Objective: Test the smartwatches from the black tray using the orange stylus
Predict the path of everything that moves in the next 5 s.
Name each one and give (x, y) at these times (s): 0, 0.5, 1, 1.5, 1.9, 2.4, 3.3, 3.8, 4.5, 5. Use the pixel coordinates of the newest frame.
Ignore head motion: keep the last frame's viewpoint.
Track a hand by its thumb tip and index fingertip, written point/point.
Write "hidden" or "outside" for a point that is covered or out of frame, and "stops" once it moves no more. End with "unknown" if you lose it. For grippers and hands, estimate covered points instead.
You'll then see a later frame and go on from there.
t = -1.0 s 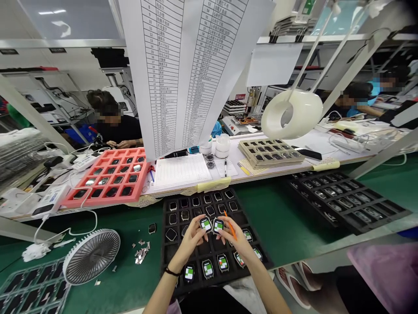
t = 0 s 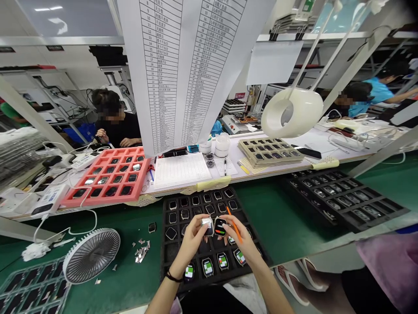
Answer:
orange stylus: (234, 224) (234, 223) (237, 225) (270, 246) (247, 232) (237, 225) (236, 225) (234, 225) (238, 226) (234, 225)
smartwatch body: (207, 227) (207, 226) (208, 226) (208, 227) (204, 245) (205, 228) (206, 227) (207, 225) (206, 234) (207, 226)
smartwatch body: (220, 227) (220, 226) (223, 226) (262, 262) (234, 236) (225, 224) (225, 229) (223, 227) (227, 232) (224, 228)
left hand: (209, 223)/(209, 218) (208, 223)/(210, 218) (211, 230)/(211, 216) (207, 224)/(210, 217) (205, 263)/(207, 228) (208, 239)/(204, 215) (206, 224)/(209, 216) (205, 222)/(209, 214) (207, 223)/(211, 224) (214, 232)/(210, 216)
right hand: (224, 224)/(220, 219) (222, 224)/(220, 219) (222, 236)/(223, 218) (274, 284)/(258, 247) (234, 252)/(233, 226) (227, 230)/(224, 216) (224, 226)/(223, 220) (226, 225)/(222, 219) (228, 224)/(225, 224) (222, 232)/(221, 221)

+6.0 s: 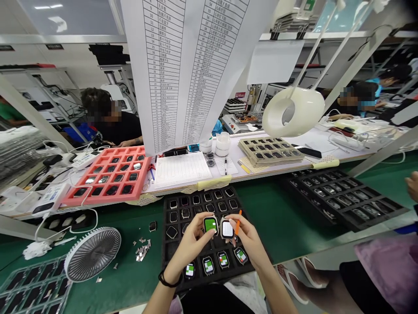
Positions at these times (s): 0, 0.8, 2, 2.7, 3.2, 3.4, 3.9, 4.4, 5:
orange stylus: (238, 223) (236, 222) (236, 222) (240, 221) (235, 220) (236, 219) (236, 219) (232, 223) (229, 229)
smartwatch body: (210, 225) (208, 224) (208, 226) (208, 226) (207, 225) (207, 225) (209, 222) (215, 230) (218, 238)
left hand: (215, 228)/(214, 216) (213, 228)/(211, 215) (212, 227)/(211, 216) (211, 225)/(212, 217) (210, 224)/(211, 216) (210, 224)/(211, 216) (215, 232)/(210, 213) (216, 237)/(225, 222) (217, 240)/(224, 224)
right hand: (229, 220)/(225, 220) (226, 223)/(223, 218) (224, 229)/(224, 219) (229, 220)/(228, 219) (222, 229)/(222, 217) (225, 225)/(222, 217) (225, 226)/(222, 214) (222, 226)/(217, 218) (225, 235)/(216, 223)

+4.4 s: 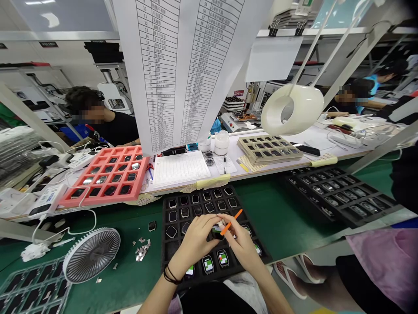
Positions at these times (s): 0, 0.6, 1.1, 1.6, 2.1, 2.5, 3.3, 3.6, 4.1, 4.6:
orange stylus: (231, 222) (228, 229) (228, 230) (258, 239) (261, 241) (267, 245) (258, 239) (279, 230) (285, 234) (284, 238)
smartwatch body: (214, 229) (217, 237) (218, 240) (212, 232) (211, 231) (214, 233) (215, 230) (224, 220) (238, 226) (237, 229)
smartwatch body: (221, 229) (223, 234) (225, 236) (218, 228) (218, 229) (221, 230) (222, 227) (230, 218) (245, 225) (244, 227)
left hand: (216, 236)/(225, 221) (216, 239)/(223, 224) (214, 242)/(226, 226) (213, 239)/(216, 219) (212, 240)/(216, 218) (213, 240)/(219, 218) (220, 238)/(221, 217) (232, 227)/(229, 213) (245, 235)/(244, 215) (243, 238)/(245, 218)
right hand: (221, 226)/(216, 217) (224, 234)/(215, 222) (222, 242)/(214, 224) (266, 233)/(243, 232) (261, 236)/(241, 241) (256, 231)/(235, 239) (248, 228)/(230, 238) (272, 218)/(255, 221) (280, 222)/(263, 232) (276, 225)/(260, 235)

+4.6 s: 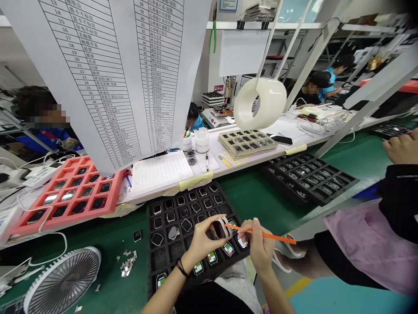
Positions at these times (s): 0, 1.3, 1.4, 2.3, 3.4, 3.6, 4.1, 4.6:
orange stylus: (261, 234) (235, 231) (238, 230) (236, 215) (237, 220) (235, 222) (232, 222) hidden
smartwatch body: (220, 229) (209, 227) (209, 224) (179, 227) (183, 228) stops
smartwatch body: (226, 227) (214, 224) (216, 222) (225, 212) (224, 211) (224, 211) (224, 211) hidden
smartwatch body: (242, 242) (242, 242) (242, 242) (242, 242) (242, 242) (242, 242) (228, 228) (221, 225)
left hand: (226, 238)/(225, 217) (216, 233)/(217, 212) (218, 233)/(216, 212) (177, 228)/(176, 220) (205, 244)/(211, 239) (217, 236)/(217, 228) (214, 228)/(218, 229) (219, 229)/(224, 227)
right hand: (253, 222)/(239, 235) (216, 227)/(231, 233) (218, 226)/(234, 233) (225, 210)/(235, 219) (233, 215)/(232, 221) (233, 217)/(230, 222) (225, 218)/(226, 223) (229, 210)/(224, 210)

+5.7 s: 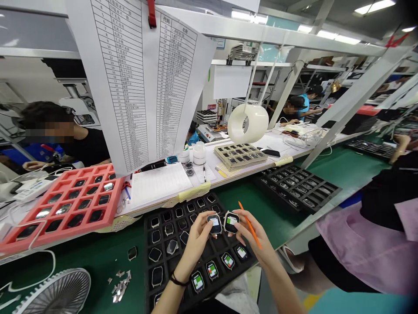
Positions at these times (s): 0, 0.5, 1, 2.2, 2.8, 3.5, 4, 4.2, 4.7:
orange stylus: (250, 224) (247, 225) (246, 224) (246, 224) (243, 227) (241, 225) stops
left hand: (213, 219)/(215, 214) (218, 223)/(215, 215) (212, 220)/(215, 216) (215, 225)/(214, 215) (216, 236)/(211, 212) (212, 229)/(209, 214) (210, 227)/(210, 213) (209, 226)/(210, 212) (206, 222)/(209, 214)
right hand: (235, 221)/(233, 214) (233, 222)/(230, 215) (231, 222)/(229, 215) (230, 233)/(230, 213) (225, 235)/(225, 216) (226, 225)/(224, 214) stops

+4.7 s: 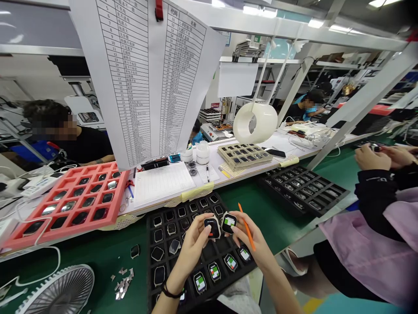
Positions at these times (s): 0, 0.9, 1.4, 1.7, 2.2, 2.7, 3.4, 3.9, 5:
smartwatch body: (212, 228) (214, 227) (214, 226) (211, 227) (212, 228) (211, 237) (209, 226) (209, 227) (209, 237)
smartwatch body: (229, 223) (230, 224) (229, 224) (230, 224) (230, 224) (231, 226) (229, 225) (229, 226) (230, 234)
left hand: (211, 225)/(214, 216) (211, 229)/(214, 215) (214, 231)/(213, 212) (214, 227)/(212, 216) (212, 223)/(213, 216) (217, 256)/(211, 219) (215, 234)/(208, 213) (214, 232)/(210, 214) (210, 224)/(213, 228)
right hand: (232, 225)/(229, 215) (233, 226)/(230, 217) (233, 225)/(230, 216) (234, 225)/(231, 216) (234, 224)/(231, 216) (235, 227)/(232, 218) (232, 225)/(230, 216) (230, 227)/(229, 218) (229, 225)/(227, 226)

